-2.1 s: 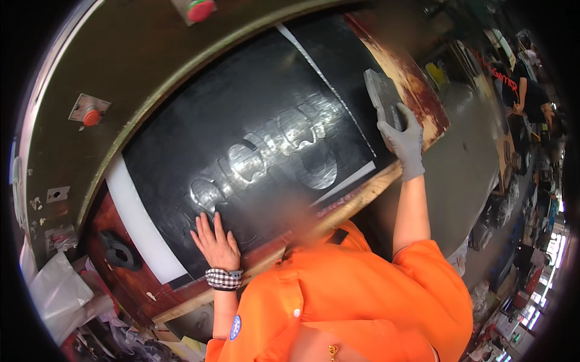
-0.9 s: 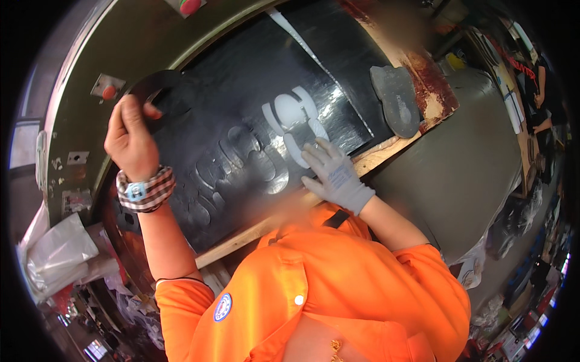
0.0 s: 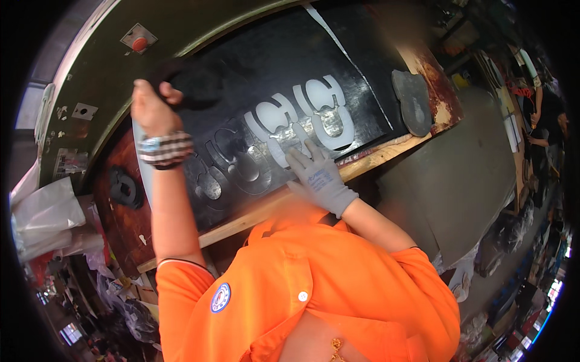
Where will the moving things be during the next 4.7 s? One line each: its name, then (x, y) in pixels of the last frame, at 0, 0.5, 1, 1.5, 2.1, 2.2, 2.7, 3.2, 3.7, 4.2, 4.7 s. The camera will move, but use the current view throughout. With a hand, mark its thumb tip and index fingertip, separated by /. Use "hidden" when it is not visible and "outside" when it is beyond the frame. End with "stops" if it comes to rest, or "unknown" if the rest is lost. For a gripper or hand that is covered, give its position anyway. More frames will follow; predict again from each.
bunch of black U-shaped cutouts: (186, 86) (232, 144) (239, 143) (231, 134) (147, 145) (193, 159) (211, 162) (141, 163) (85, 190) (115, 182) hidden
left hand: (136, 80)/(158, 81) (268, 187)/(262, 164) (265, 184)/(267, 162) (199, 136)/(208, 145) (144, 157)/(140, 147) (211, 189)/(208, 173) (230, 195)/(225, 178) (122, 173)/(128, 175) (67, 194)/(72, 192) (117, 181)/(110, 175) (176, 210)/(173, 208)
right hand: (290, 184)/(290, 154) (297, 181)/(294, 156) (294, 179)/(292, 156) (263, 200)/(257, 175) (253, 208)/(261, 194) (245, 200)/(258, 194) (240, 193)/(247, 202) (245, 212)/(233, 187) (253, 200)/(247, 183) (267, 170)/(264, 159) (389, 125)/(402, 117)

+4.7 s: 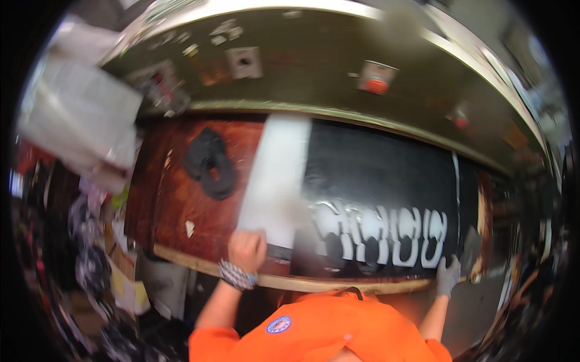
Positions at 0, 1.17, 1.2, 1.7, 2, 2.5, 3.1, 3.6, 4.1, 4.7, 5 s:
grey metal cutting die: (470, 250) (470, 232) (471, 233) (377, 184) (331, 172) (338, 139) (338, 139) (338, 139) (332, 163) (363, 153) (376, 135)
large black sheet: (379, 201) (386, 205) (382, 202) (381, 196) (377, 186) (380, 163) (370, 157) (372, 173) (373, 190) (374, 189) (376, 170)
red wooden sliding table: (326, 204) (326, 204) (326, 204) (326, 204) (326, 204) (335, 188) (341, 177) (335, 185) (330, 207) (336, 206) (338, 196)
white cutting board: (276, 181) (276, 181) (276, 181) (276, 181) (276, 181) (276, 139) (292, 114) (290, 129) (268, 164) (268, 155) (268, 139)
left hand: (262, 236)/(261, 232) (286, 185)/(274, 173) (289, 185)/(278, 170) (299, 192)/(294, 177) (299, 192)/(292, 172) (275, 164)/(270, 156) (294, 147)/(287, 159) (287, 180)/(281, 188) (286, 231)/(278, 234) (287, 210)/(277, 213) (282, 173)/(277, 178)
right hand: (444, 259)/(454, 256) (453, 244)/(467, 237) (455, 244)/(468, 236) (380, 216)/(389, 186) (328, 205)/(343, 174) (434, 136)/(434, 138) (454, 157)/(457, 158) (451, 183)/(461, 180) (333, 202)/(347, 167) (357, 186)/(377, 157) (438, 122)/(445, 125)

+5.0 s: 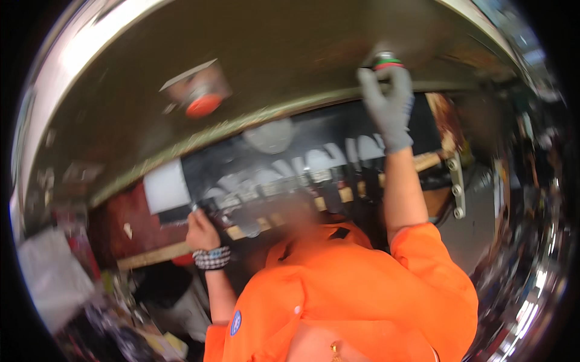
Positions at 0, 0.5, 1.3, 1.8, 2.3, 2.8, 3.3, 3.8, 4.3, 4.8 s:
grey metal cutting die: (268, 135) (271, 142) (275, 152) (338, 158) (313, 115) (313, 115) (313, 115) (322, 151) (367, 142) (345, 118)
large black sheet: (295, 163) (293, 141) (311, 167) (307, 179) (295, 170) (286, 156) (297, 154) (295, 175) (303, 176) (284, 162)
red wooden sliding table: (276, 181) (285, 136) (281, 179) (286, 193) (280, 186) (278, 170) (282, 168) (284, 190) (294, 191) (279, 173)
white cutting board: (167, 186) (176, 188) (178, 196) (184, 210) (173, 191) (160, 174) (172, 182) (179, 210) (179, 214) (167, 184)
left hand: (198, 212)/(199, 215) (171, 183)/(166, 185) (224, 240)/(216, 242) (236, 266)/(231, 265) (211, 226)/(211, 230) (189, 185)/(189, 193) (194, 215)/(201, 222) (227, 260)/(217, 259) (228, 266)/(224, 265) (196, 211)/(200, 213)
right hand: (360, 74)/(374, 75) (388, 121)/(397, 120) (284, 193)/(290, 152) (342, 197)/(359, 156) (343, 116)/(362, 93) (373, 86)/(385, 79) (405, 148)/(409, 147) (326, 189)/(346, 150) (364, 181)/(386, 151) (365, 68)/(378, 75)

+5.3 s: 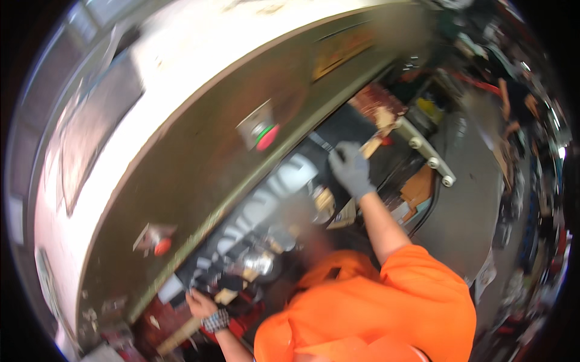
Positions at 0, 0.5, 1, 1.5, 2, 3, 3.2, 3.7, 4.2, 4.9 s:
grey metal cutting die: (289, 174) (289, 174) (331, 210) (395, 167) (407, 187) stops
large black sheet: (258, 213) (266, 218) (279, 241) stops
red wooden sliding table: (263, 213) (275, 198) (285, 238) (292, 254) stops
white cutting board: (170, 289) (194, 304) (202, 315) (207, 323) stops
bunch of black U-shaped cutouts: hidden hidden hidden (347, 219) (345, 230) (234, 267) (308, 271) (280, 274) (282, 310) (195, 342)
left hand: (191, 289)/(192, 291) (229, 324)/(221, 319) (250, 345)/(240, 341) (372, 248)/(367, 227) (369, 246)/(366, 236) (266, 299)/(259, 291) (358, 294)/(349, 277) (265, 285)/(273, 289) (320, 316)/(313, 312) outside
right hand: (332, 152)/(336, 147) (373, 206)/(377, 202) (345, 247)/(350, 220) (396, 193)/(408, 166) (388, 229)/(388, 222) (357, 265)/(364, 280) (358, 251)/(359, 275) (339, 304)/(344, 289) (325, 294)/(336, 304) (319, 326)/(322, 308)

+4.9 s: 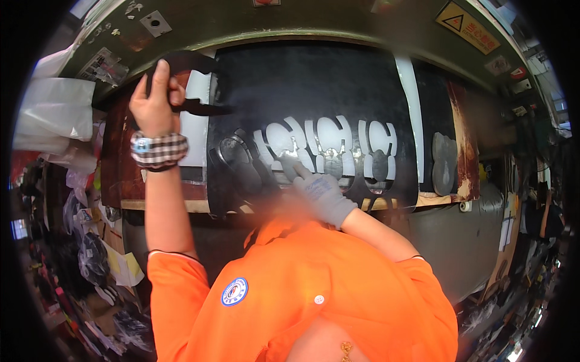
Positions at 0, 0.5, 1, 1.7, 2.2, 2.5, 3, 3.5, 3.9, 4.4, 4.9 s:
stack of black cut pieces: (151, 114) (151, 114) (151, 114) (154, 113) (163, 115) (165, 106) (154, 115) (120, 168) (132, 226) (197, 292) (165, 303)
bunch of black U-shaped cutouts: (186, 80) (230, 157) (169, 121) (154, 108) hidden hidden hidden hidden hidden hidden hidden
left hand: (163, 64)/(169, 74) (262, 196)/(260, 175) (142, 115)/(145, 118) (168, 133)/(166, 119) (156, 134)/(167, 141) (168, 109)/(174, 132) (141, 129)/(147, 144) (109, 176)/(93, 164) (122, 251)/(95, 204) (201, 313)/(140, 283) (180, 317)/(130, 288)
right hand: (285, 197)/(301, 187) (276, 163)/(280, 184) (261, 202)/(273, 190) (285, 168)/(288, 166) (257, 165)/(259, 165) (272, 170)/(274, 171) (322, 186)/(323, 187) (310, 158)/(311, 158) (158, 219)/(128, 179) (192, 308)/(175, 291) (169, 330)/(155, 306)

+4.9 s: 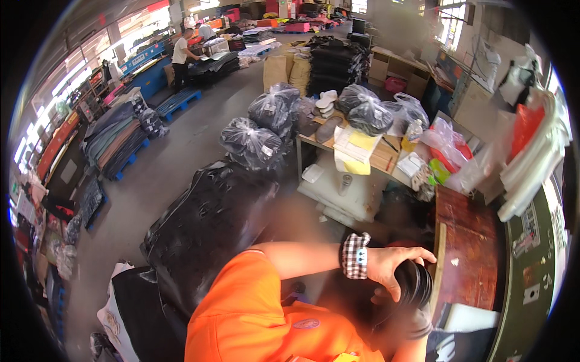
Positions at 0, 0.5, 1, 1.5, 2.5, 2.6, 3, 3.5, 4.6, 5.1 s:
large black sheet: (462, 347) (462, 347) (462, 347) (462, 347) (462, 347) (462, 347) (462, 347) (462, 347) outside outside
stack of black cut pieces: (403, 288) (364, 190) (381, 160) (393, 135) (357, 158) (357, 159) (364, 143) (364, 143) hidden hidden
left hand: (390, 305)/(434, 257) (359, 189)/(382, 170) (383, 141)/(397, 134) (385, 130)/(407, 123) (360, 146)/(355, 153) (359, 145)/(354, 152) (356, 139)/(356, 134) (399, 76)/(399, 74) (459, 346)/(470, 346) (455, 330)/(465, 330)
right hand: (411, 313)/(402, 269) (372, 193)/(356, 177) (402, 161)/(379, 153) (394, 130)/(390, 129) (398, 174)/(394, 179) (396, 174)/(392, 179) (385, 171)/(383, 177) (376, 192)/(375, 199) outside outside

